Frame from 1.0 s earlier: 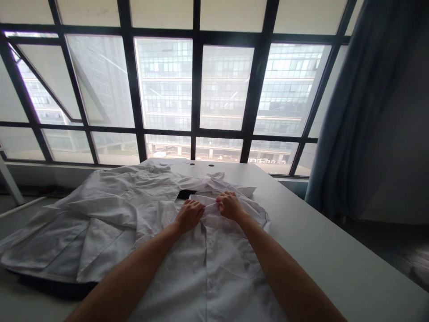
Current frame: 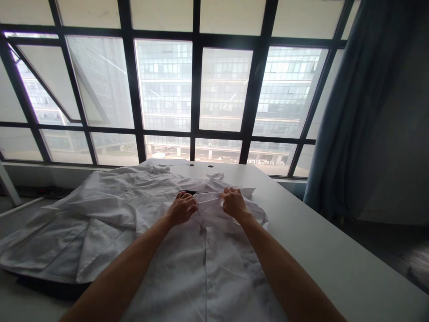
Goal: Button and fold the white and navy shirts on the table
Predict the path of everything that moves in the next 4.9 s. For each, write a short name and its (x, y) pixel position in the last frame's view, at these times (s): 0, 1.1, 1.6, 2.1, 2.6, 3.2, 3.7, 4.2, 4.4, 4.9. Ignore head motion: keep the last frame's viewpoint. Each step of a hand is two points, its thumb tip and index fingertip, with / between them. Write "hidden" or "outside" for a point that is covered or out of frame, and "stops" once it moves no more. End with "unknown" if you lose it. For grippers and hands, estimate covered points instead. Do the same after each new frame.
white button-up shirt: (206, 261) (207, 265) (205, 261) (205, 261) (208, 258) (207, 227) (201, 238) (201, 250) (203, 252) (205, 249)
left hand: (197, 207)/(196, 208) (197, 205)/(196, 206) (179, 205)/(176, 205) (164, 213)/(161, 211) (164, 195)/(156, 199) (160, 165)/(154, 167) (183, 196)/(181, 191) (187, 225)/(187, 214) (181, 233)/(180, 219) (181, 234)/(180, 220)
right hand: (225, 202)/(220, 198) (202, 211)/(206, 212) (240, 198)/(239, 197) (271, 186)/(273, 184) (264, 207)/(262, 205) (250, 174)/(249, 176) (228, 194)/(228, 194) (217, 224)/(220, 213) (220, 232)/(224, 219) (277, 212)/(281, 213)

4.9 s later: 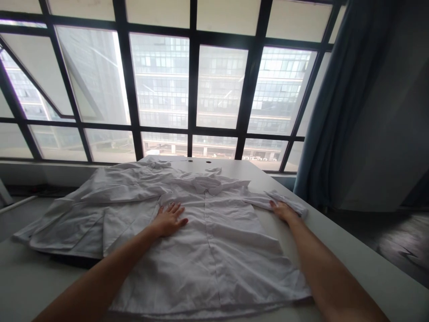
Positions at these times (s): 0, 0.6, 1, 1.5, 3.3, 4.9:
white button-up shirt: (208, 233) (210, 242) stops
left hand: (188, 219)/(185, 209) (199, 263)/(206, 233) (230, 294)/(241, 286) (233, 263)/(232, 272) (158, 178)/(160, 184) unknown
right hand: (269, 199)/(272, 201) (219, 228)/(219, 210) (222, 220)/(222, 212) (223, 220)/(224, 212) (218, 210)/(219, 206) (222, 228)/(225, 224)

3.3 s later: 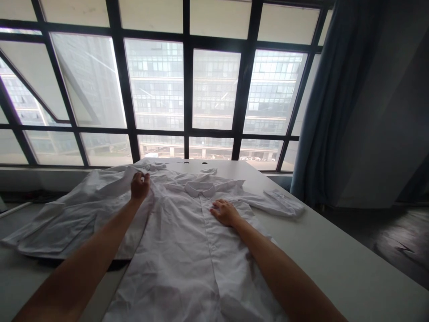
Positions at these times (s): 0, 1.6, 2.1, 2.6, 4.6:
white button-up shirt: (205, 240) (202, 240) (205, 235) (203, 236) (206, 249)
right hand: (211, 210)/(212, 206) (213, 227)/(217, 223) (220, 233)/(221, 228) (221, 224)/(226, 220) (253, 255)/(255, 246)

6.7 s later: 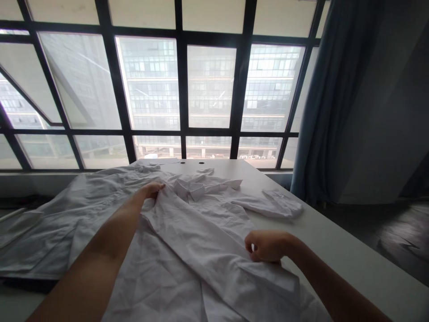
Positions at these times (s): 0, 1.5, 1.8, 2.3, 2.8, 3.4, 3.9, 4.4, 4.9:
white button-up shirt: (196, 249) (195, 248) (192, 244) (195, 242) (190, 252) (178, 273) (182, 273) (184, 261) (185, 261)
left hand: (169, 184)/(165, 189) (174, 200)/(172, 193) (174, 197)/(171, 191) (179, 207)/(176, 199) (171, 208)/(174, 208) (135, 276)/(158, 250) (132, 286)/(147, 262) (147, 282)/(155, 274) (140, 295)/(154, 277)
right hand: (258, 259)/(251, 259) (207, 250)/(208, 229) (207, 256)/(210, 232) (260, 199)/(265, 196) unknown

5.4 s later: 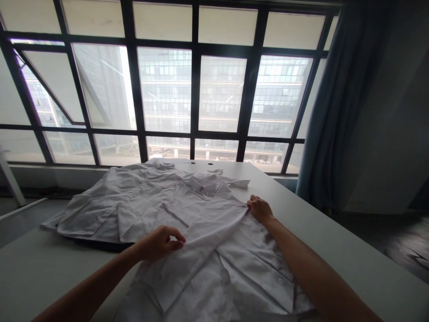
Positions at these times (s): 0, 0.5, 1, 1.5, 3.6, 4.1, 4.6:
white button-up shirt: (206, 240) (209, 244) (210, 242) (210, 236) (207, 222) (207, 219) (205, 210)
left hand: (184, 246)/(184, 247) (184, 303)/(186, 280) (196, 282)/(189, 280) (199, 279)/(211, 247) unknown
right hand: (251, 204)/(249, 208) (258, 206)/(257, 210) (258, 206)/(257, 210) (226, 206)/(226, 200) (227, 178)/(229, 188) (231, 180)/(231, 182) (221, 175)/(225, 171)

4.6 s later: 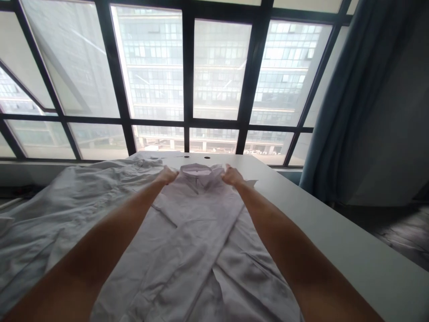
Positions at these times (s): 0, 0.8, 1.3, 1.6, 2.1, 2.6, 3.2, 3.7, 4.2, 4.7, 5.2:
white button-up shirt: (198, 231) (196, 240) (199, 249) (199, 249) (199, 249) (199, 251) (218, 274) (225, 267) (228, 274) (225, 271) (223, 269)
left hand: (183, 178)/(174, 173) (173, 208)/(164, 198) (192, 219)/(192, 205) (193, 254)/(191, 230) (165, 264)/(166, 239) (134, 258)/(131, 248) (182, 278)/(169, 282) (211, 291)/(194, 299) (224, 305)/(205, 309) (190, 306)/(196, 274) outside/(204, 301)
right hand: (220, 175)/(225, 169) (226, 203)/(230, 195) (211, 211)/(212, 200) (217, 239)/(217, 221) (232, 247)/(233, 226) unknown

